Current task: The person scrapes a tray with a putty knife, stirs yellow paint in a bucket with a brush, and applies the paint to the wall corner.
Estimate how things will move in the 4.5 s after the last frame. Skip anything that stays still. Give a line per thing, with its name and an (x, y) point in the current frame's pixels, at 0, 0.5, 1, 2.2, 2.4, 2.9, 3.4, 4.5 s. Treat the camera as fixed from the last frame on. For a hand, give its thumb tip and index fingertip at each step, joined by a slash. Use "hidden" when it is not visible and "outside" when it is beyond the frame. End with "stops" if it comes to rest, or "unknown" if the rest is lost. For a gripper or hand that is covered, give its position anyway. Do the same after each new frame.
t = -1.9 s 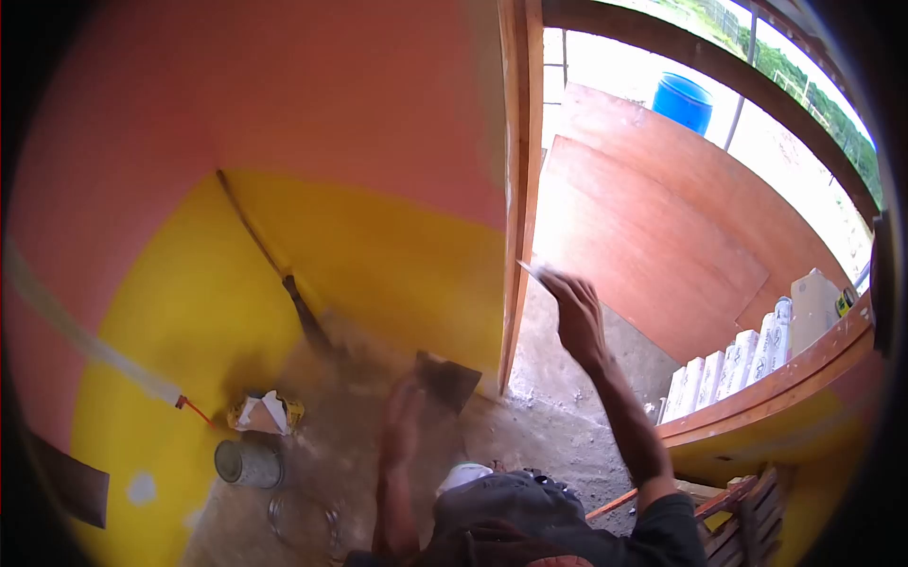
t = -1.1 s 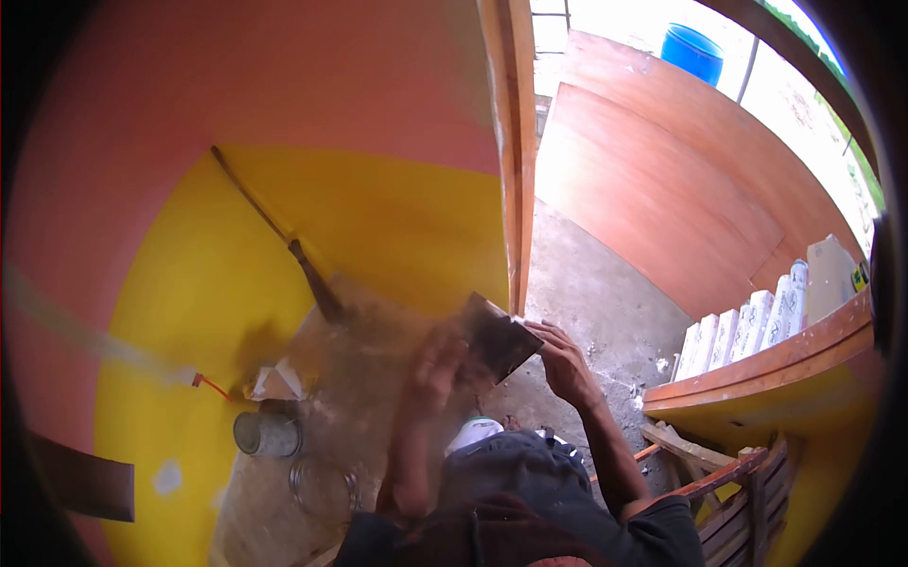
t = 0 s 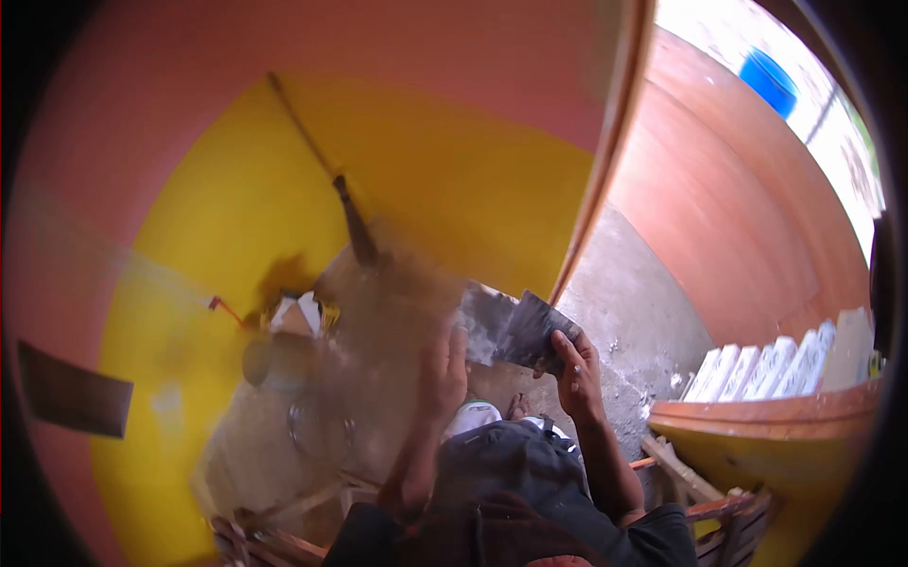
flat metal putty scraper: (485, 322) (288, 434) outside outside outside outside hidden outside
flat metal putty scraper: (539, 335) (246, 417) (220, 534) outside outside outside hidden outside
left hand: (460, 332)/(463, 314) (276, 446)/(272, 433) outside outside outside outside outside outside
right hand: (560, 334)/(549, 329) (294, 403)/(281, 402) (235, 512)/(227, 520) outside outside outside outside outside

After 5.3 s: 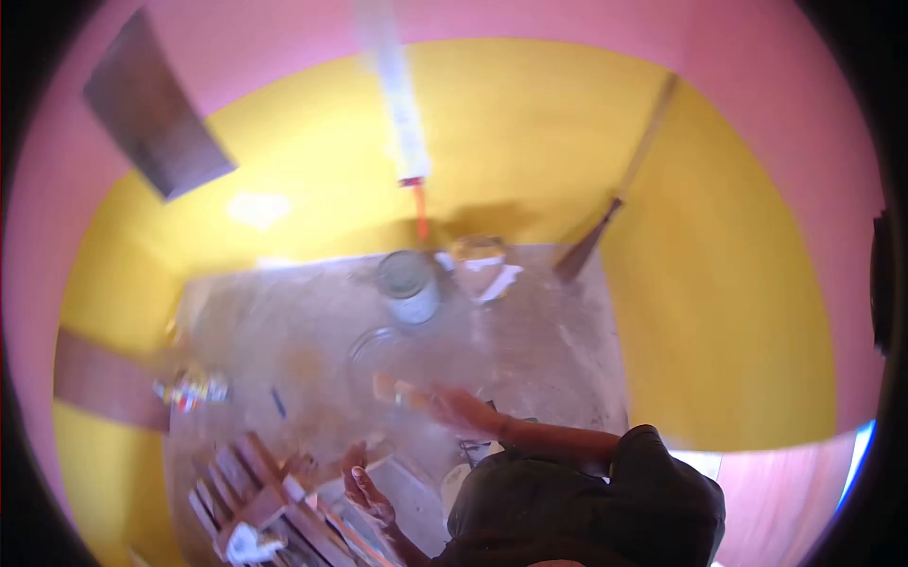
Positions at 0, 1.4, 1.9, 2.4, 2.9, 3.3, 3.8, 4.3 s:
yellow-handled paintbrush: (406, 395) (694, 390) (665, 421) (655, 396) (673, 316) (661, 272) (633, 238) (596, 194)
long-handled broom: (619, 198) (619, 198) (619, 198) (619, 198) (640, 157) (632, 172) (549, 176) (529, 189)
left hand: (351, 469)/(358, 447) (710, 401)/(708, 385) (715, 345)/(714, 355) (648, 192)/(647, 195) (665, 124)/(660, 117) (661, 119)/(654, 122) (581, 107)/(574, 109) (563, 172)/(555, 166)
right hand: (426, 417)/(424, 403) (685, 387)/(681, 380) (653, 423)/(649, 427) (645, 398)/(644, 402) (667, 316)/(665, 321) (657, 279)/(657, 282) (637, 248)/(638, 253) (596, 215)/(594, 215)

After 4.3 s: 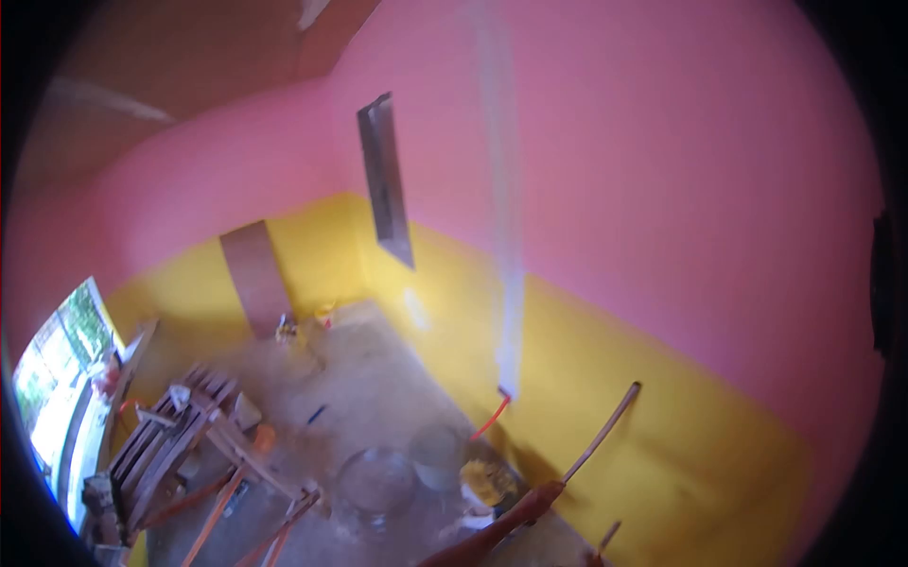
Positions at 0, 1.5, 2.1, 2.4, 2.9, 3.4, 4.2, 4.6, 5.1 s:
yellow-handled paintbrush: (607, 540) (453, 487) (430, 440) (365, 350) (365, 357) (365, 345) (342, 270) (361, 291) (349, 276)
long-handled broom: (565, 482) (521, 472) stops
left hand: (558, 496)/(563, 485) (292, 514)/(298, 519) (298, 441)/(303, 445) (337, 361)/(345, 363) (279, 342)/(285, 343) (260, 336)/(262, 338) (286, 307)/(287, 309) (292, 287)/(294, 289) (303, 306)/(305, 309)
right hand: (576, 557)/(578, 555) (444, 500)/(451, 502) (419, 450)/(423, 455) (354, 360)/(358, 363) (359, 361)/(366, 364) (359, 348)/(364, 350) (339, 274)/(340, 276) (356, 296)/(358, 295) (347, 277)/(349, 278)

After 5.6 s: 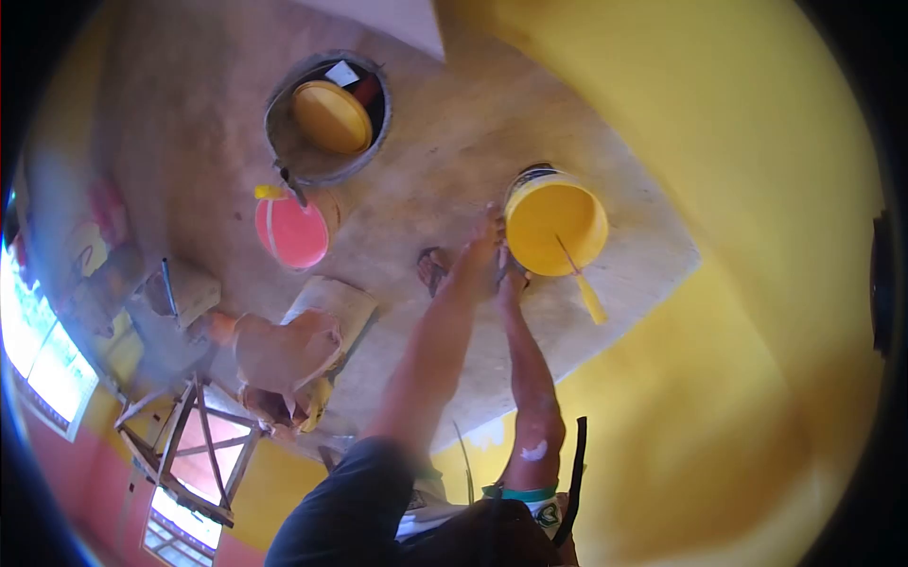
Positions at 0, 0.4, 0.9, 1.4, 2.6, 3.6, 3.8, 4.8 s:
yellow-handled paintbrush: (596, 483) (587, 480) (624, 479) (735, 478) (247, 486) (310, 518) (284, 527) (24, 313)
yellow paint bucket: (555, 223) (553, 225) (485, 360) outside hidden (224, 520) (197, 516) hidden
left hand: (492, 203)/(496, 212) (511, 216)/(498, 214) (511, 424)/(499, 408) outside (314, 562)/(315, 557) (218, 531)/(221, 529) (187, 526)/(191, 524) unknown
right hand: (553, 502)/(552, 504) (556, 504)/(555, 503) (600, 500)/(600, 496) (699, 489)/(704, 471) (254, 493)/(256, 487) (307, 520)/(307, 512) (282, 529)/(281, 520) (114, 371)/(121, 368)

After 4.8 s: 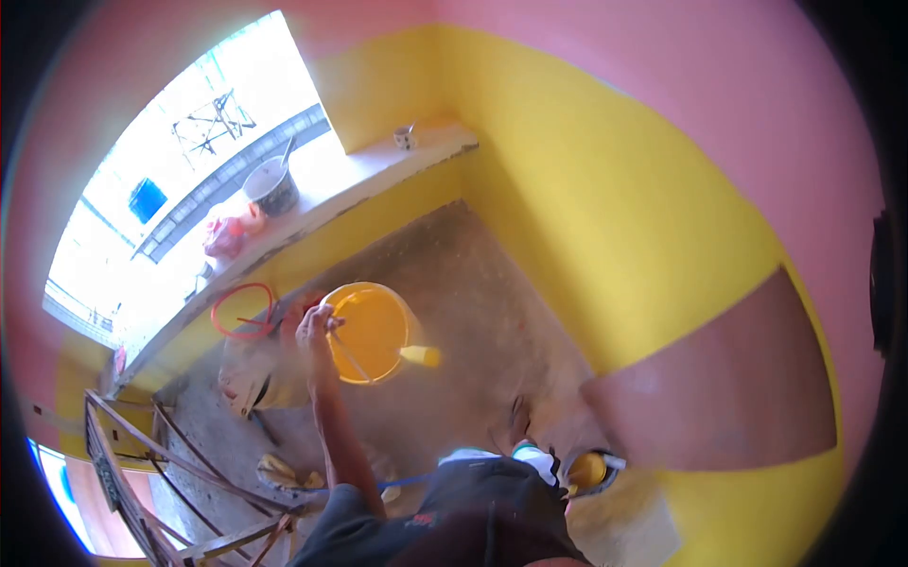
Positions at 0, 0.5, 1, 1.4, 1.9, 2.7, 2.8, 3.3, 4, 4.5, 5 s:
yellow-handled paintbrush: (582, 472) (613, 346) (448, 154) (427, 153) (415, 108) (309, 181) (311, 185) (313, 149) (339, 117) stops
yellow paint bucket: (367, 332) (362, 195) (351, 131) (356, 132) stops
mug with a spoon: (404, 137) (404, 137) (404, 137) (404, 136) (401, 95) (309, 157) (309, 160) (306, 167) stops
left hand: (324, 305)/(336, 305) (335, 143)/(343, 151) (336, 97)/(342, 102) (341, 102)/(345, 107) (312, 151)/(312, 154) (250, 243)/(253, 250) (251, 246)/(254, 253) (263, 246)/(266, 253) (320, 169)/(322, 171) (338, 159)/(339, 160) (330, 176)/(331, 176)
right hand: (562, 522)/(563, 523) (604, 318)/(603, 321) (440, 154)/(446, 156) (409, 139)/(415, 143) (405, 100)/(407, 104) (307, 164)/(308, 170) (307, 167)/(308, 173) (315, 139)/(318, 140) (338, 114)/(343, 114) (337, 118)/(341, 118) (339, 123)/(341, 122)

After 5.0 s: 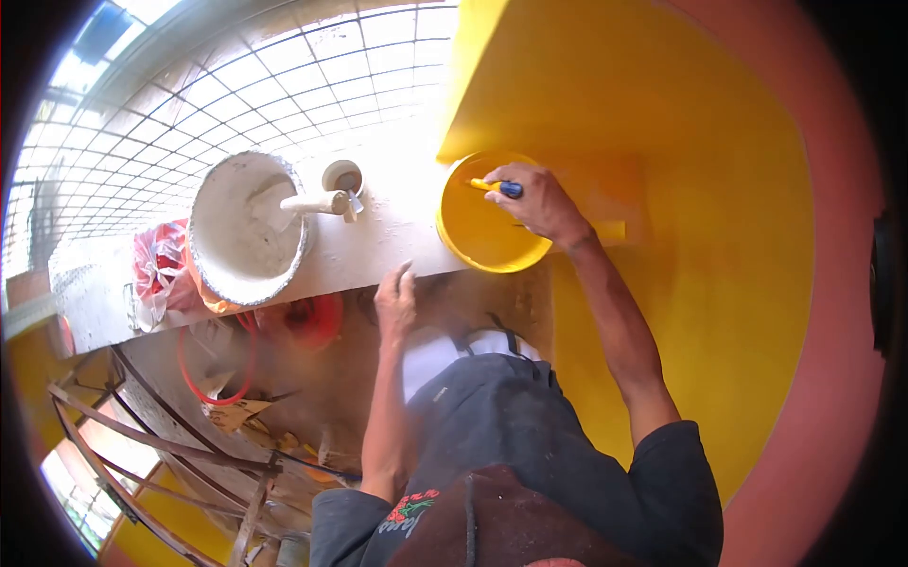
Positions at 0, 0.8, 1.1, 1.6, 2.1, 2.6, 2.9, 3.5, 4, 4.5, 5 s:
yellow-handled paintbrush: (490, 186) (558, 242) (537, 279) (542, 273) (627, 291) (780, 223) (766, 189) (725, 185) (622, 120) (683, 166) (617, 104)
left hand: (408, 277)/(407, 264) (339, 362)/(343, 356) (327, 388)/(330, 380) (290, 355)/(292, 347) (291, 362)/(294, 356) (354, 356)/(354, 349) (371, 355)/(372, 348) (355, 368)/(358, 364) (305, 379)/(303, 373) (292, 366)/(292, 362) (301, 372)/(304, 368)
right hand: (492, 201)/(492, 188) (570, 271)/(569, 258) (542, 305)/(547, 293) (566, 311)/(558, 294) (641, 341)/(639, 327) (772, 267)/(775, 248) (766, 231)/(767, 215) (727, 250)/(737, 223) (640, 191)/(657, 166) (692, 226)/(694, 196) (654, 185)/(657, 140)

